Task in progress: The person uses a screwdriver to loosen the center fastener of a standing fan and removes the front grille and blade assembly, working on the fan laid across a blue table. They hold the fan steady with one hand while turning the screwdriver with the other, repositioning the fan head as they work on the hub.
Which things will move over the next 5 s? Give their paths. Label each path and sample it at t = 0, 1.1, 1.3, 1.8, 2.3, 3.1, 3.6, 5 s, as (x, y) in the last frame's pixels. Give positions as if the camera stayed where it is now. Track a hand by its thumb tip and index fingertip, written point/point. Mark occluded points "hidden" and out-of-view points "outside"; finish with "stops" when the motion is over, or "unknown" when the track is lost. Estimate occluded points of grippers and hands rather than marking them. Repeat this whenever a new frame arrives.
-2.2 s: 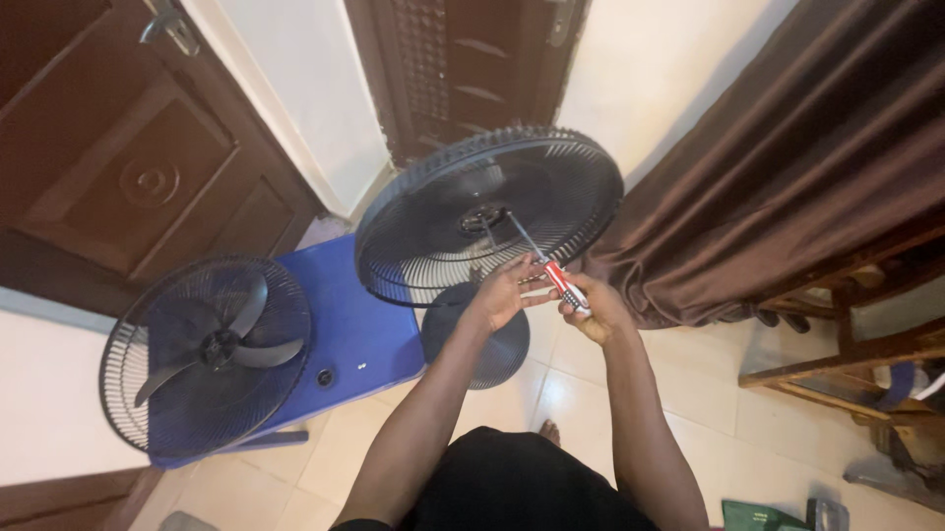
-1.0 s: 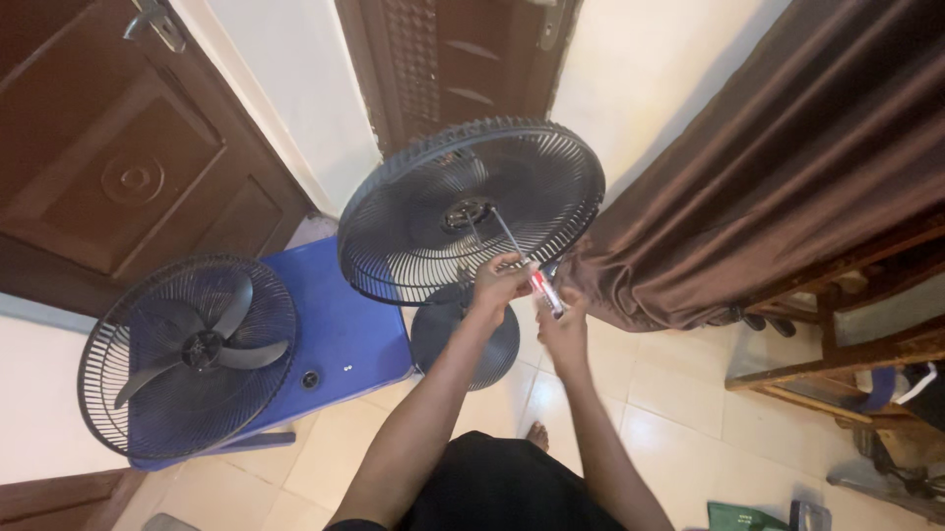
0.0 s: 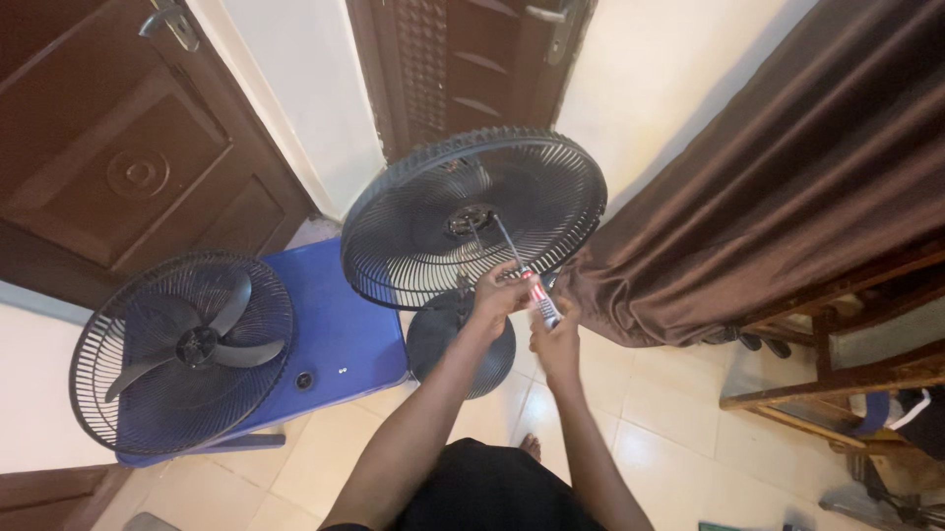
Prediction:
screwdriver with flag-pattern handle: (527, 273) (524, 274) (524, 272) (525, 275) (523, 273) (521, 270) (527, 275) (511, 289)
left hand: (531, 278)/(518, 261) (532, 277)/(512, 260) (526, 283)/(516, 261) (532, 285)/(517, 266) (528, 283)/(517, 266) (525, 280)/(522, 268) (485, 230)/(479, 229) (470, 243)/(469, 238)
right hand: (537, 310)/(558, 303) (536, 311)/(554, 300) (546, 299)/(527, 316) (535, 313)/(553, 305) (529, 310)/(546, 305) (549, 291)/(539, 303) (528, 309)/(548, 286) (520, 301)/(516, 310)

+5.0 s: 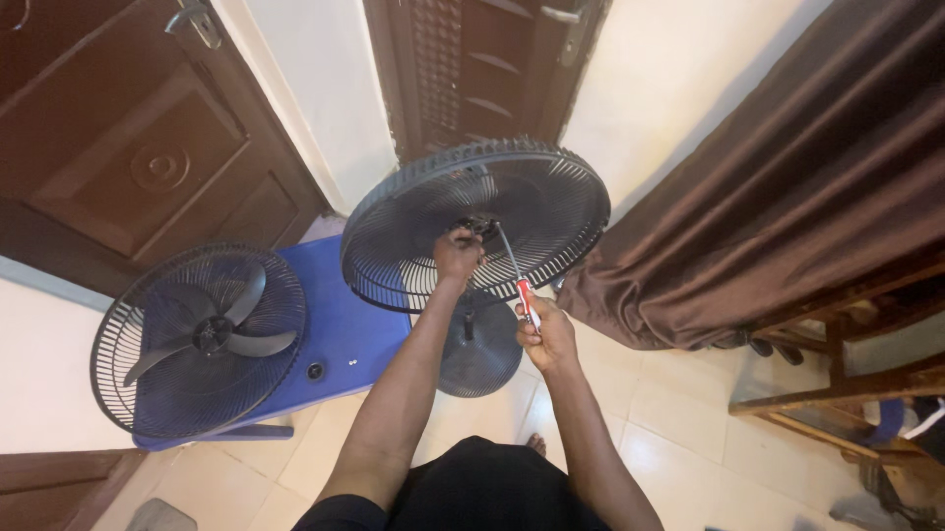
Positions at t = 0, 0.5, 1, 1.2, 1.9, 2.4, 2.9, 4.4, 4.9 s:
screwdriver with flag-pattern handle: (521, 280) (519, 286) (519, 292) (509, 326) (388, 377) (340, 336) (331, 327) (507, 341) (528, 341)
small silver screw: (350, 363) (350, 363) (350, 363) (350, 363) (350, 363) (350, 363) (350, 363) (463, 293) (484, 293)
left hand: (481, 235)/(481, 230) (480, 240)/(479, 240) (482, 242)/(480, 240) (485, 240)/(482, 241) (358, 383)/(365, 389) (314, 345)/(314, 342) (319, 339)/(317, 335) (457, 277)/(466, 277) (488, 281)/(493, 283)
right hand: (529, 292)/(526, 301) (527, 297)/(530, 308) (524, 312)/(527, 318) (514, 348)/(517, 348) (394, 395)/(402, 389) (337, 348)/(345, 347) (327, 337)/(335, 332) (519, 365)/(513, 351) (536, 366)/(544, 353)

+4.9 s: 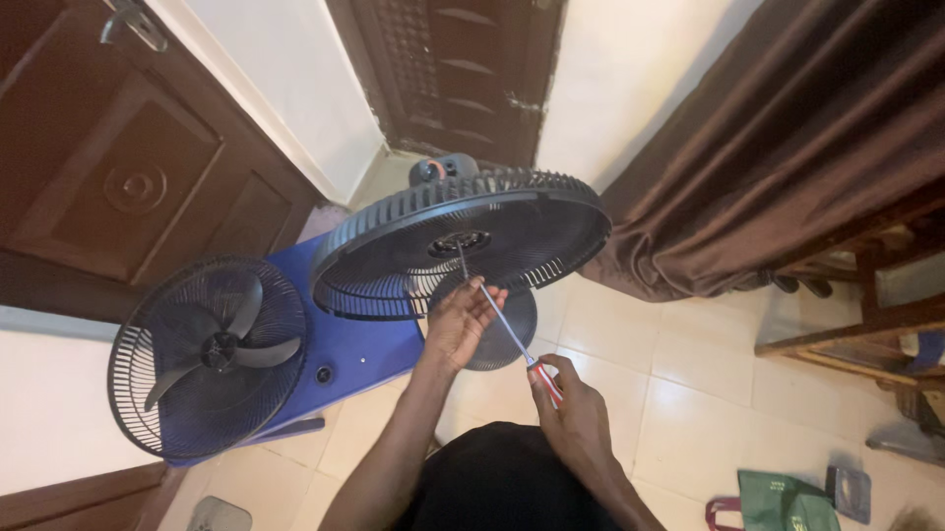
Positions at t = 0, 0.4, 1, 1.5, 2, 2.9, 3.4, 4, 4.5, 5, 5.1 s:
screwdriver with flag-pattern handle: (523, 350) (509, 338) (489, 314) (486, 312) (477, 301) (487, 287) stops
standing fan head with black rear grille: (461, 243) (461, 243) (451, 249) (456, 247) (446, 215) stops
left hand: (475, 283)/(481, 284) (447, 291)/(449, 294) (336, 262)/(303, 246) (333, 269)/(320, 229) (372, 296)/(341, 271) (491, 300)/(484, 287) (490, 296)/(486, 283) (497, 296)/(487, 281) (487, 293)/(483, 278) (484, 296)/(478, 277) (484, 293)/(474, 278)
right hand: (533, 377)/(543, 359) (516, 359)/(523, 345) (496, 336)/(501, 326) (492, 331)/(498, 326) (483, 318)/(484, 317) (493, 325)/(502, 315) (494, 325)/(499, 315) (496, 323)/(514, 312) (505, 319)/(495, 325) (511, 318)/(498, 328) (488, 328)/(504, 318)

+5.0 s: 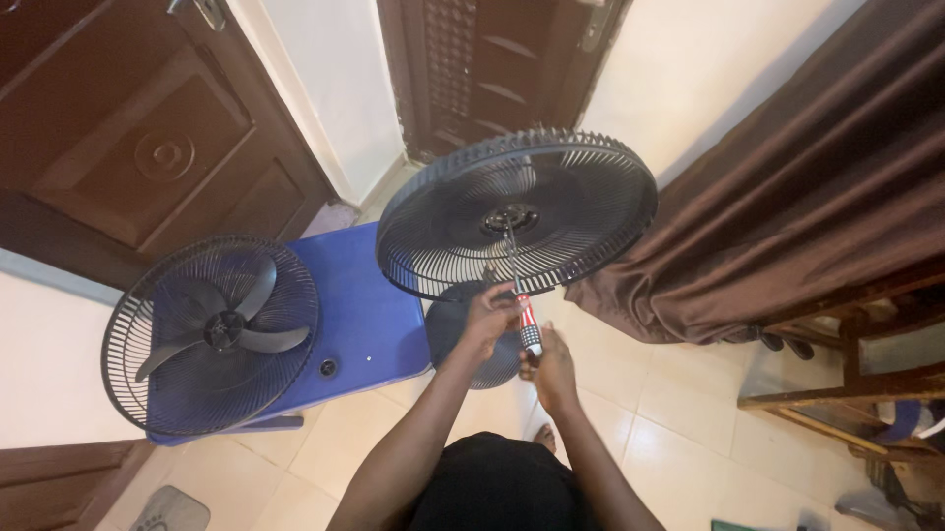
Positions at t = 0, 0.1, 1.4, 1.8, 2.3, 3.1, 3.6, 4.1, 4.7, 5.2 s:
left hand: (525, 304)/(517, 285) (525, 301)/(513, 286) (378, 238)/(347, 211) (375, 242)/(373, 218) (382, 265)/(341, 251) (524, 297)/(527, 298) (519, 303)/(525, 295) (521, 304)/(523, 298) (505, 295)/(512, 280) (505, 242)/(512, 245)
right hand: (548, 328)/(533, 337) (530, 333)/(543, 327) (528, 328)/(542, 314) (537, 330)/(534, 321) (523, 323)/(521, 329) (527, 330)/(534, 313) (531, 325)/(519, 330) (536, 326)/(523, 337) (526, 329)/(525, 331) (532, 340)/(536, 337)

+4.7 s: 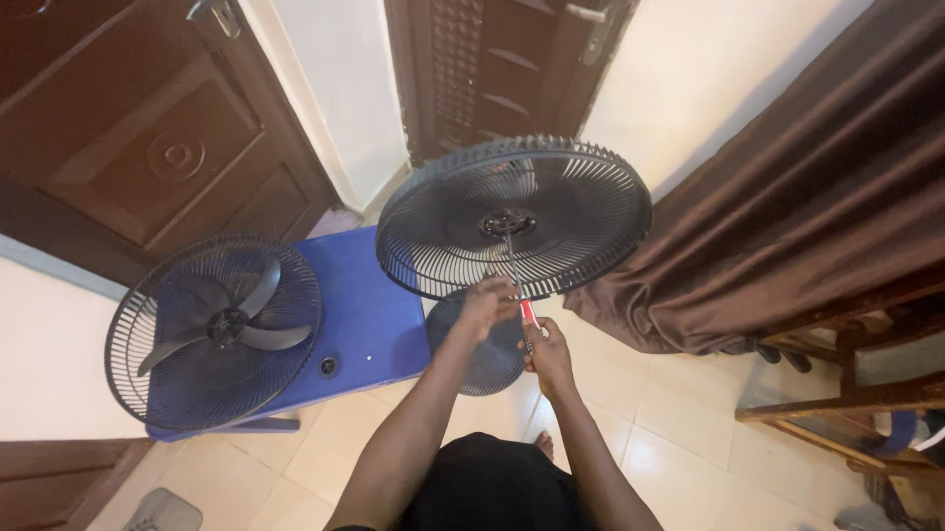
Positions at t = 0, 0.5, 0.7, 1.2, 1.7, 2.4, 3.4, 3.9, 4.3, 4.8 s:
screwdriver with flag-pattern handle: (523, 296) (526, 299) (537, 296) (533, 293) (536, 289) (541, 301) (537, 354) (539, 358) (534, 363) (515, 377)
left hand: (505, 290)/(513, 276) (506, 239)/(513, 242) (509, 241)/(517, 240) (504, 243)/(505, 235) (509, 237)/(510, 236) (505, 257)/(503, 255) (481, 303)/(485, 297) (479, 299)/(485, 295) (476, 310)/(478, 304) (476, 310)/(480, 300)
right hand: (526, 322)/(525, 324) (532, 332)/(535, 330) (542, 329)/(547, 330) (537, 321)/(542, 323) (540, 317)/(546, 317) (550, 332)/(551, 331) (556, 386)/(555, 379) (558, 392)/(559, 386) (557, 396)/(560, 388) (522, 410)/(524, 395)

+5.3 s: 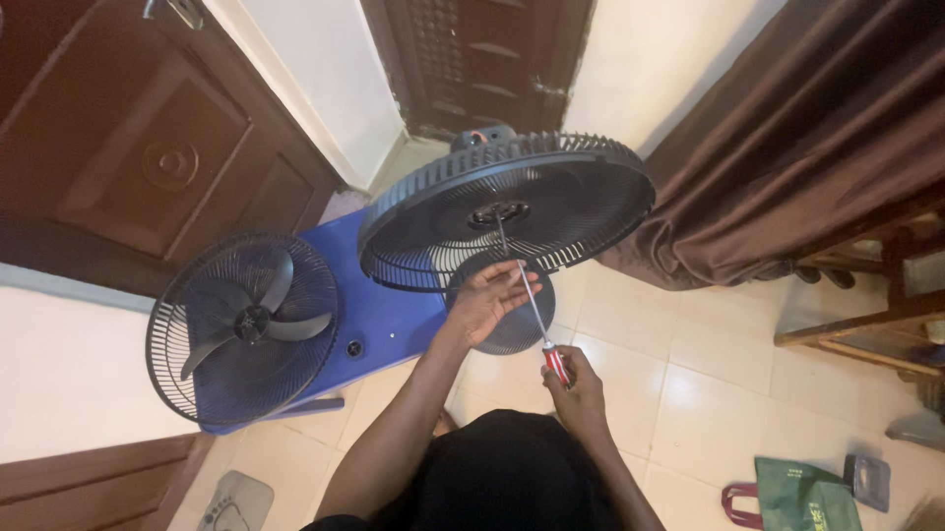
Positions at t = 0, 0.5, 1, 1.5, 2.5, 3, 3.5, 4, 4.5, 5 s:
screwdriver with flag-pattern handle: (543, 336) (562, 303) (549, 273) (533, 268) (508, 269) (502, 259) (507, 251) (517, 247) stops
standing fan head with black rear grille: (503, 212) (503, 212) (504, 205) (498, 204) (487, 190) (472, 171) stops
small silver screw: (520, 264) (535, 243) hidden hidden hidden hidden hidden hidden hidden hidden
left hand: (516, 273)/(524, 266) (455, 276)/(447, 267) (427, 271)/(400, 261) (417, 267)/(404, 258) (406, 269)/(393, 257) (444, 275)/(454, 266) (512, 247)/(513, 249) (522, 243)/(511, 239) (514, 245)/(514, 243) (521, 255)/(516, 242)
right hand: (545, 367)/(551, 351) (566, 328)/(571, 316) (558, 295)/(561, 283) (540, 289)/(544, 278) (512, 294)/(513, 285) (519, 273)/(494, 274) (524, 267)/(509, 274) (524, 276)/(541, 267) (526, 282)/(525, 280) (540, 274)/(518, 283)

